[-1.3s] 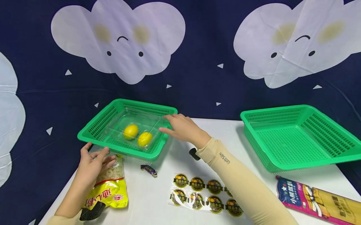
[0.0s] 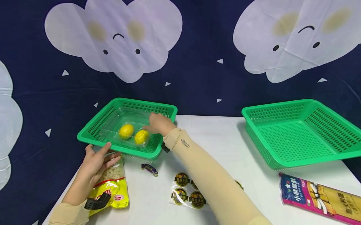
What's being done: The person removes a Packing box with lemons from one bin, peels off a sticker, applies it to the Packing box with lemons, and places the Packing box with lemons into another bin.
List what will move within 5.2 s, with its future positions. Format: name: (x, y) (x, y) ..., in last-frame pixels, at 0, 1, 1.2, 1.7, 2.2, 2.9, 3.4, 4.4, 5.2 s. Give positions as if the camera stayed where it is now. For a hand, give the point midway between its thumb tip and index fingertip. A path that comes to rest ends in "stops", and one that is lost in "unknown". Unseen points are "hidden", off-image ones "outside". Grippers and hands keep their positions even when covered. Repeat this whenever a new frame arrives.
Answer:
clear plastic box with lemons: (129, 128) (128, 127) (128, 127) (129, 128) (129, 127) (134, 120) (145, 112) (189, 114) (206, 125)
right hand: (148, 122) (147, 120) (145, 122) (149, 118) (149, 119) (152, 116) (166, 105) (216, 104) (232, 115)

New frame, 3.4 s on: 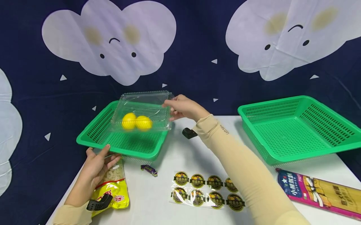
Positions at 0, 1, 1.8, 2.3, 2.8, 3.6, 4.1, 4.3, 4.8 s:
clear plastic box with lemons: (143, 112) (186, 113) (203, 123) (201, 132) (200, 137) (203, 137) (207, 136) stops
right hand: (163, 106) (212, 103) (228, 113) (225, 123) (224, 127) (226, 123) (232, 123) (232, 122) (227, 120)

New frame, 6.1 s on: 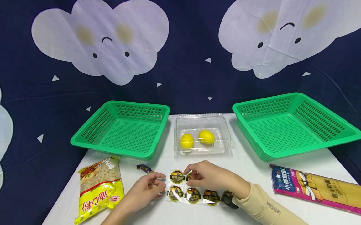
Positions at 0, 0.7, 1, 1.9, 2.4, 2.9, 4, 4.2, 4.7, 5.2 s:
round black and gold sticker: (177, 177) (177, 177) (177, 177) (176, 175) (176, 175) (177, 175) (176, 174) (176, 173) (179, 169) (183, 166)
right hand: (186, 181) (186, 184) (184, 185) (173, 172) (173, 171) (175, 170) (176, 169) (177, 168) (182, 165) (186, 162)

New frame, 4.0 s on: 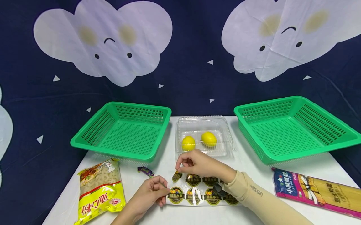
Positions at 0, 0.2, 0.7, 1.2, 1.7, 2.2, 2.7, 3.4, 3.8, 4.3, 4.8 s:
round black and gold sticker: (177, 176) (178, 175) (181, 171) (185, 168) (186, 167) (188, 166) (188, 162) (193, 147) (197, 144) (200, 137) (202, 128)
left hand: (170, 190) (170, 190) (169, 189) (167, 186) (174, 175) (183, 170) (182, 165) (187, 149) (190, 146) (194, 138) (196, 129)
right hand: (178, 171) (179, 171) (183, 167) (188, 164) (190, 163) (190, 163) (191, 160) (202, 153) (205, 150) (208, 142) (211, 131)

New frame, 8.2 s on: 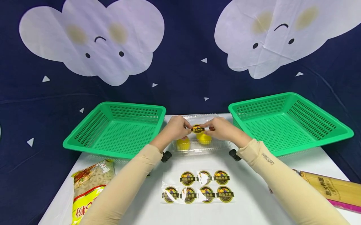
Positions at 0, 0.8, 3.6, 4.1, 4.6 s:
clear plastic box with lemons: (199, 134) (199, 134) (199, 134) (201, 125) (207, 117)
round black and gold sticker: (197, 129) (197, 128) (198, 127) (199, 120) (206, 111)
left hand: (192, 131) (189, 133) (177, 134) (177, 128) (183, 119)
right hand: (203, 131) (206, 135) (321, 137) stops

